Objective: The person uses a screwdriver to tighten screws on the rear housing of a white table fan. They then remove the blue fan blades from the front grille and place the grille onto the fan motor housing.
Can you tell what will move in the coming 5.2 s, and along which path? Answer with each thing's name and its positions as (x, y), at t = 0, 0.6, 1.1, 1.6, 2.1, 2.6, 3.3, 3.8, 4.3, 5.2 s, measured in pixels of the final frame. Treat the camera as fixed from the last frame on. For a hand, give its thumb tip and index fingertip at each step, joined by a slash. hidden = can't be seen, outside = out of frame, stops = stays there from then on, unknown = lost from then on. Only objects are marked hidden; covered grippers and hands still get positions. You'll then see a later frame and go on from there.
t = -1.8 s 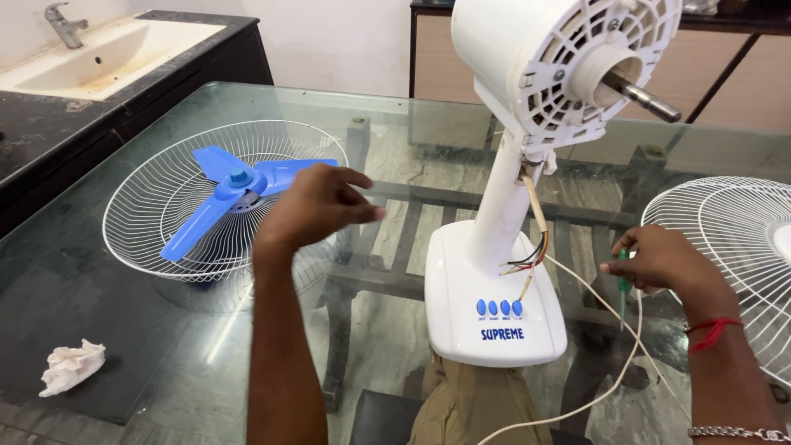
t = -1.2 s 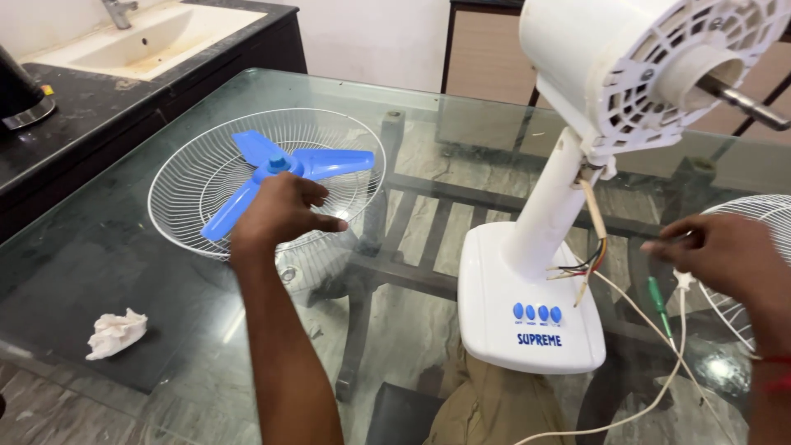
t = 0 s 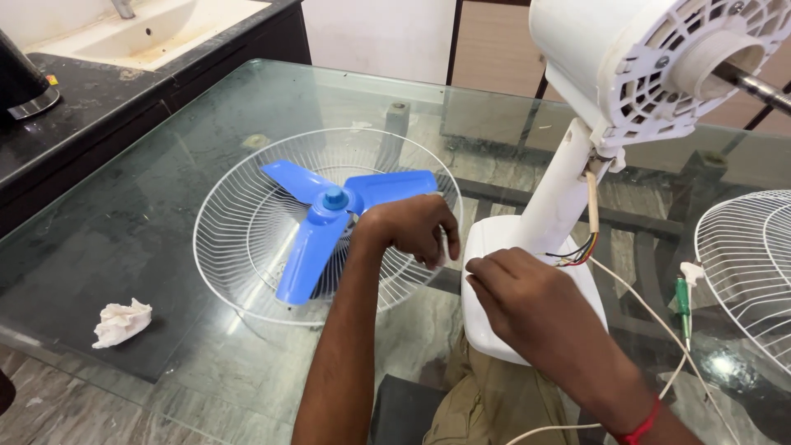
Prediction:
white wire grille with open hub ring: (329, 226) (343, 237) (343, 237) (343, 237) (343, 237) (350, 230) (356, 187) (361, 164) stops
blue three-blade fan propeller: (332, 206) (358, 219) (358, 219) (348, 216) (354, 212) (352, 181) (354, 193) (361, 273) (327, 307) (338, 309)
small blue blade cap: (334, 197) (339, 199) (343, 200) (206, 235) (203, 248) (202, 253) (200, 260) stops
white plastic lock nut: hidden hidden hidden hidden hidden (350, 225) (348, 189) (346, 161) (346, 161) (367, 159)
left hand: (435, 261)/(450, 255) (375, 230)/(371, 198) (340, 217)/(333, 192) (206, 247)/(194, 235) (205, 259)/(191, 249) (218, 237)/(210, 257) (246, 220)/(252, 228) (213, 184)/(213, 183) (268, 162)/(251, 141) (374, 172)/(370, 149)
right hand: (475, 289)/(474, 273) (460, 301)/(451, 282) (469, 293)/(451, 266) (404, 230)/(398, 182) (403, 240)/(387, 182) (400, 215)/(397, 158) (414, 223)/(398, 151) (424, 287)/(383, 222) (389, 327)/(362, 263) (418, 201)/(434, 186)

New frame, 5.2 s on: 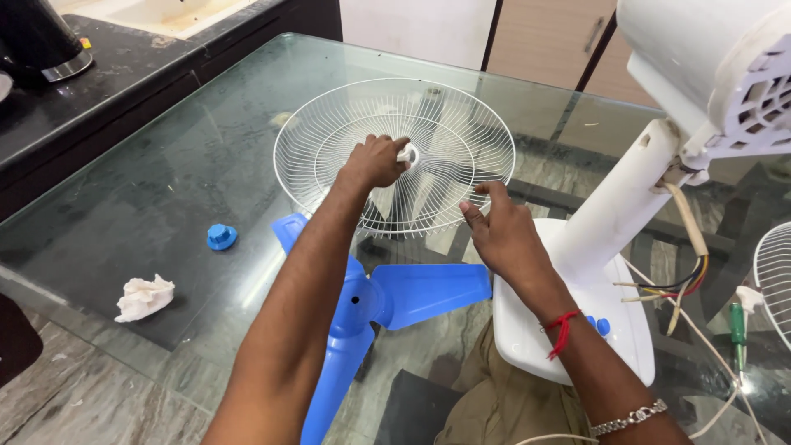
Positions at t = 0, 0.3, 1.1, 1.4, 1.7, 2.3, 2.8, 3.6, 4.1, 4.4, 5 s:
white wire grille with open hub ring: (398, 157) (398, 157) (398, 158) (358, 97) (325, 22) outside outside outside outside outside outside
white plastic lock nut: (404, 153) (400, 153) (296, 153) (179, 157) (106, 177) outside hidden hidden hidden hidden hidden
left hand: (408, 167)/(405, 142) (408, 176)/(394, 167) (278, 126)/(290, 129) (163, 121)/(167, 135) (83, 117)/(123, 132) outside outside unknown
right hand: (460, 206)/(478, 191) (456, 206)/(496, 198) (480, 198)/(474, 202) (484, 165)/(476, 156) (533, 133)/(555, 82) outside unknown

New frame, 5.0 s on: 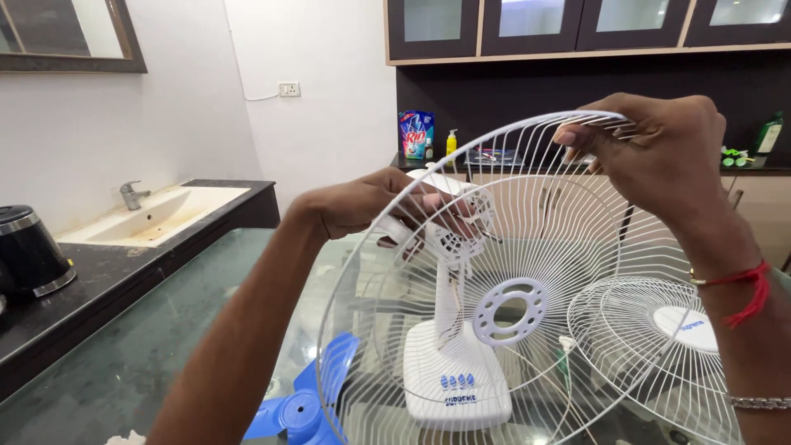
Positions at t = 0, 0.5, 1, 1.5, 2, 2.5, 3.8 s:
white wire grille with open hub ring: (509, 311) (513, 279) (508, 246) (484, 236) (477, 226) stops
white plastic lock nut: (394, 230) (360, 240) (331, 269) (306, 270) (317, 239) (328, 220) (308, 188)
left hand: (436, 198)/(456, 213) (385, 208)/(411, 213) (316, 223)/(367, 230) (352, 258)/(344, 218) (354, 213)/(346, 192) (366, 188)/(357, 175) (347, 165)/(344, 173)
right hand: (565, 123)/(570, 119) (601, 117)/(607, 125) (624, 131)/(622, 144) (593, 151)/(588, 166) (581, 160)/(577, 175) (578, 170)/(573, 186) (477, 248)/(498, 217)

